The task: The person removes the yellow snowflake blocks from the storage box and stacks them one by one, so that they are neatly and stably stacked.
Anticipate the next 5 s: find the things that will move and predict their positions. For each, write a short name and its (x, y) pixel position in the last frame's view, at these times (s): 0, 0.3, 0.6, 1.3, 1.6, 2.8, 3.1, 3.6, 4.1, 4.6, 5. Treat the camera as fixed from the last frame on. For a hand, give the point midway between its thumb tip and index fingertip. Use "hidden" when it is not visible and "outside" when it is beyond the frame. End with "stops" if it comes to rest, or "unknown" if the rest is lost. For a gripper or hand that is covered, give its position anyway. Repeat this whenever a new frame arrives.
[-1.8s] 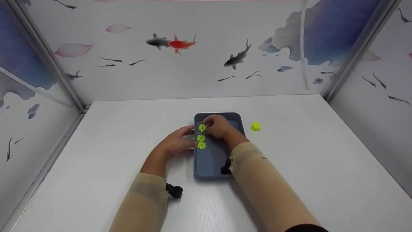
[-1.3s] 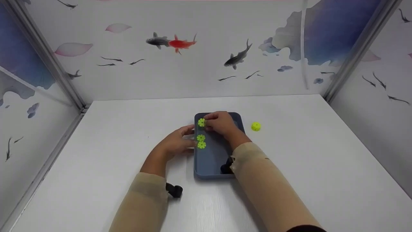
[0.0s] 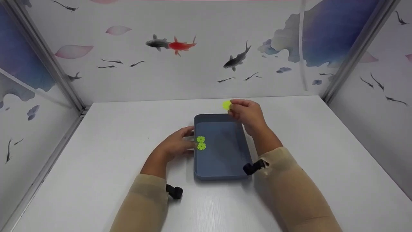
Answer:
yellow snowflake block: (227, 105) (244, 106) (257, 108) (259, 121) (258, 123) (256, 127) stops
right hand: (233, 105) (250, 106) (261, 108) (265, 121) (264, 123) (263, 124) (265, 122) (250, 114) (231, 113) (210, 115) (204, 121)

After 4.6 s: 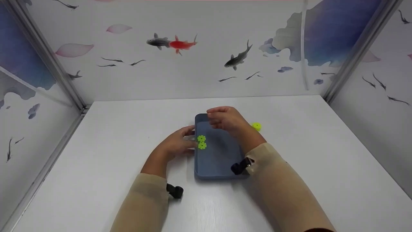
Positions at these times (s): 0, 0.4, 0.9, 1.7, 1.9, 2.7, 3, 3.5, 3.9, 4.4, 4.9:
yellow snowflake block: (202, 139) (202, 139) (202, 139) (201, 138) (201, 138) (202, 135) (203, 131) (204, 118) (209, 112) (234, 109) (251, 111)
right hand: (210, 115) (205, 120) (204, 129) (206, 137) (206, 137) (206, 134) (207, 128) (210, 115) (214, 110) (239, 107) (256, 109)

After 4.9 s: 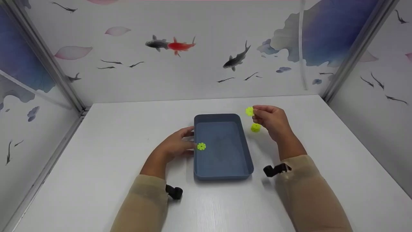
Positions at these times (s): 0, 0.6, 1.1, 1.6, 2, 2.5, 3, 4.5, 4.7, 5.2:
yellow snowflake block: (250, 111) (258, 118) (258, 123) (256, 125) stops
right hand: (255, 110) (263, 117) (263, 122) (263, 123) (263, 123) (265, 117) (249, 113) (205, 126) (203, 132) (204, 142)

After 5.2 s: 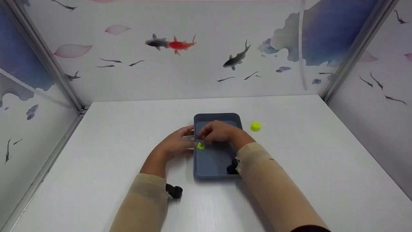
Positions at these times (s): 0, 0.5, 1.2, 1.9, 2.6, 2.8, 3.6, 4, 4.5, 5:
yellow snowflake block: (201, 146) (200, 146) (201, 146) (200, 143) (202, 136) (202, 135) (204, 124) (222, 115) (242, 116) (256, 116)
right hand: (204, 141) (206, 144) (206, 146) (206, 144) (206, 134) (207, 132) (209, 120) (227, 113) (247, 113) (262, 115)

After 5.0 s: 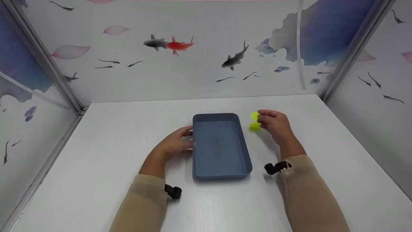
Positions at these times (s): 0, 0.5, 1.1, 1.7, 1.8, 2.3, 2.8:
yellow snowflake block: (255, 116) (258, 122) (255, 125) stops
right hand: (261, 115) (264, 119) (263, 122) (262, 123) (262, 123) (264, 121) (264, 115)

